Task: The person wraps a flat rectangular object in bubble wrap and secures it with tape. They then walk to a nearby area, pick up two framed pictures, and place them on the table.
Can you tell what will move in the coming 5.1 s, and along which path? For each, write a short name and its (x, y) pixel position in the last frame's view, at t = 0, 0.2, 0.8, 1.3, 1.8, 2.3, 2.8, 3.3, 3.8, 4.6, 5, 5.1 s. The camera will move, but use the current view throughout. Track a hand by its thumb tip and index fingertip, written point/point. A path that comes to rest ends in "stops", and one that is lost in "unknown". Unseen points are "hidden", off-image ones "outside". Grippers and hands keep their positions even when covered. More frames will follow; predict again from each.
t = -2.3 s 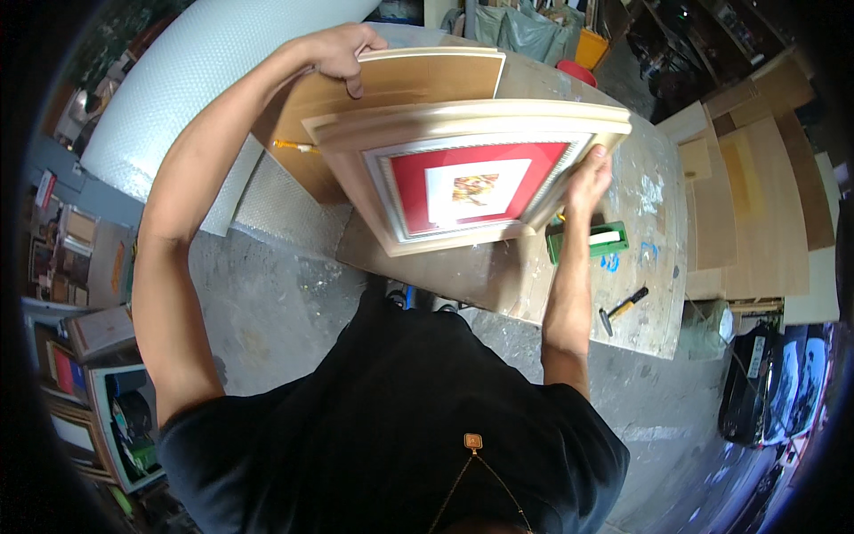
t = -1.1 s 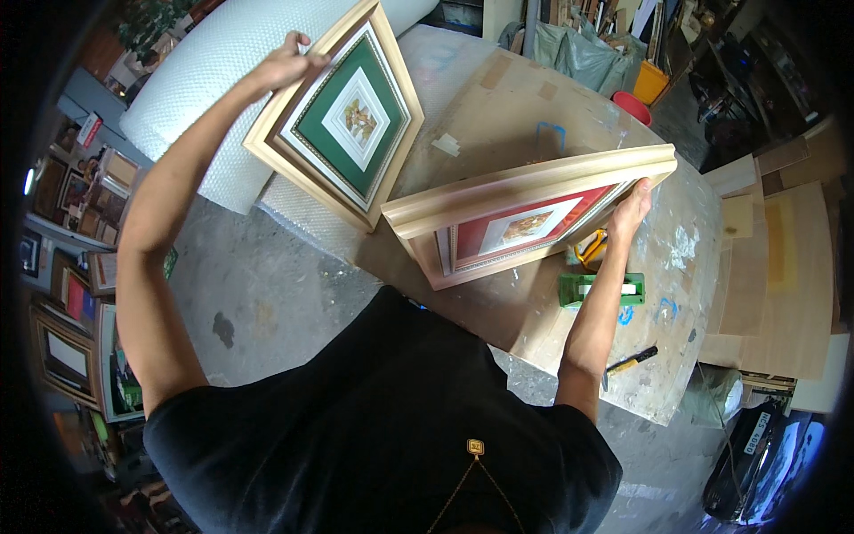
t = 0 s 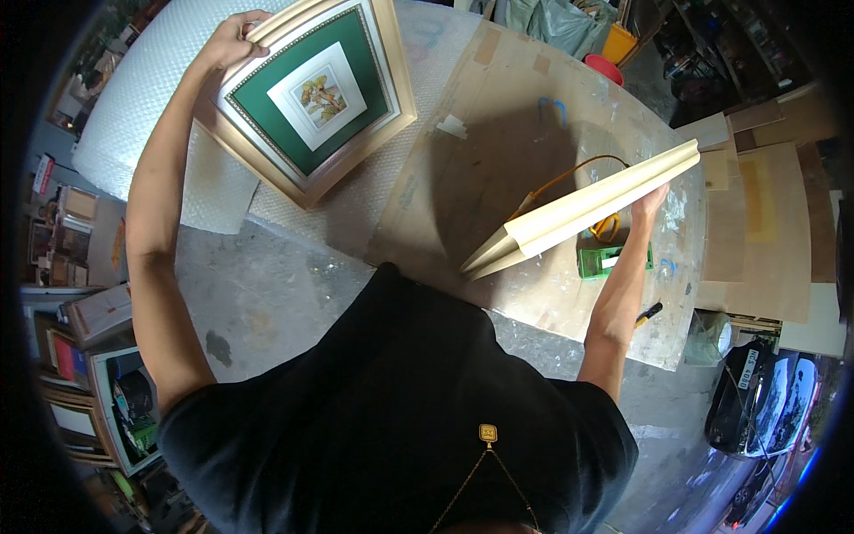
framed picture with red mat: (587, 214) (587, 213) (581, 204) (528, 125) (467, 61) (443, 55) (436, 57) (443, 54) (448, 56) (472, 62) (489, 69) (490, 74)
green tape dispenser: (611, 262) (611, 262) (611, 262) (611, 262) (611, 262) (611, 262) (611, 262) (611, 262) (611, 262) (650, 178) (525, 24) (497, 25)
left hand: (261, 51)/(273, 20) (261, 57)/(267, 25) (492, 283)/(485, 201) (449, 155)/(447, 148) (392, 89)/(390, 77) (379, 82)/(377, 73) (373, 89)/(372, 79) (388, 99)/(385, 100) (384, 110)/(378, 105) (423, 122)/(415, 110) (431, 102)/(425, 94) (427, 105)/(420, 98)
right hand: (666, 170)/(653, 158) (665, 168)/(652, 158) (655, 172)/(641, 163) (612, 108)/(605, 103) (538, 35)/(533, 39) (511, 25)/(509, 29) (500, 21)/(494, 26) (507, 40)/(509, 41) (567, 258)/(594, 282) (641, 227)/(665, 229) (567, 59)/(567, 45) (534, 48)/(524, 32)

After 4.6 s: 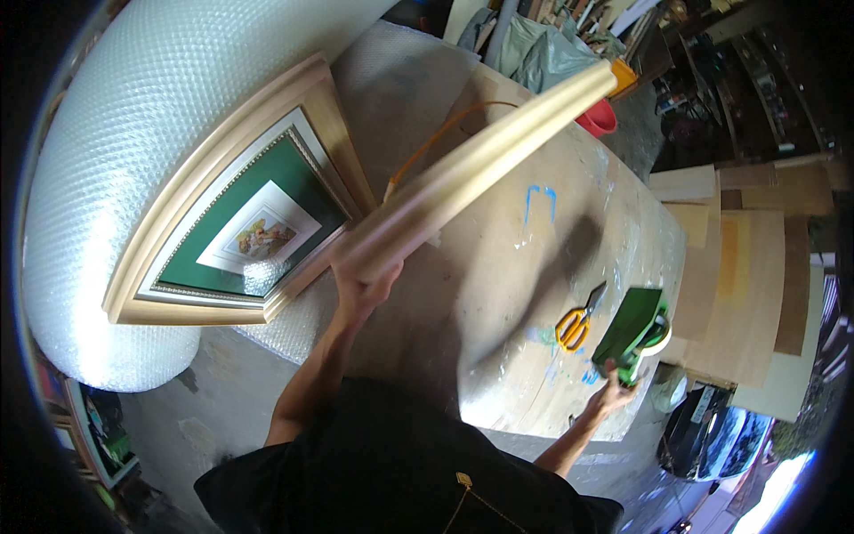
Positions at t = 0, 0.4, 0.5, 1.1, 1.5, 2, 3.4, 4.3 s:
framed picture with red mat: (467, 174) (488, 212) (488, 218) (474, 218) (480, 222) (427, 155) (425, 137) (423, 129)
green tape dispenser: (634, 331) (543, 98) (507, 91) (446, 127) (447, 147) hidden hidden hidden
left hand: (394, 262)/(385, 242) (406, 258)/(399, 237) (401, 258)/(393, 239) (386, 260)/(380, 249) (385, 255)/(383, 245) (377, 224)/(361, 223) (361, 184)/(348, 176) (366, 204)/(361, 184)
right hand: (611, 361)/(634, 358) (581, 145)/(584, 122) (544, 122)/(536, 96) (481, 139)/(477, 119) (483, 131)/(481, 117) (480, 265)/(504, 250) (459, 269)/(481, 256) (382, 254)/(397, 245)

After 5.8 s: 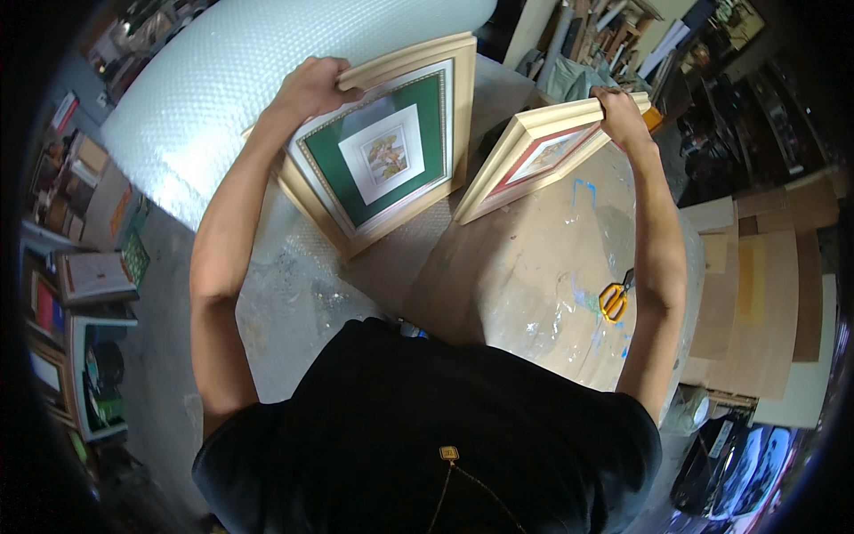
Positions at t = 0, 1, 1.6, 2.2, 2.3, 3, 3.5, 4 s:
framed picture with red mat: (548, 154) (535, 123) (530, 124) (558, 118) (563, 116) (560, 109) (548, 112) (545, 110)
left hand: (360, 93)/(343, 82) (372, 102)/(362, 87) (380, 98)/(362, 82) (369, 98)/(358, 82) (370, 98)/(360, 82) (369, 94)/(362, 78) (369, 98)/(360, 81) (375, 95)/(362, 78)
right hand: (600, 105)/(594, 96) (566, 64)/(557, 46) (545, 56)/(534, 48) (596, 60)/(588, 45) (603, 61)/(596, 46) (595, 59)/(602, 53) (577, 62)/(583, 54) (562, 54)/(565, 43)

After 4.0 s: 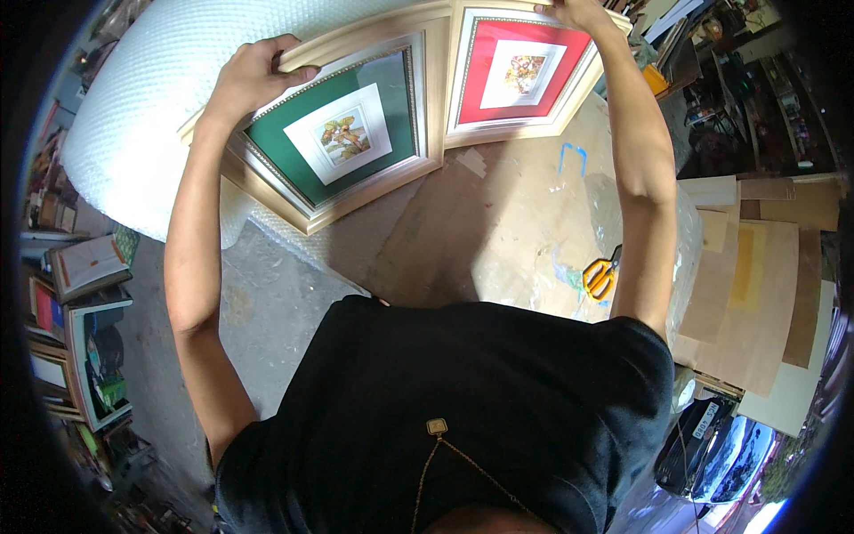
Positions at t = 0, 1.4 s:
framed picture with red mat: (523, 72) (503, 75)
left hand: (312, 74)/(300, 55) (465, 10)/outside
right hand: (545, 10)/outside (523, 6)/outside

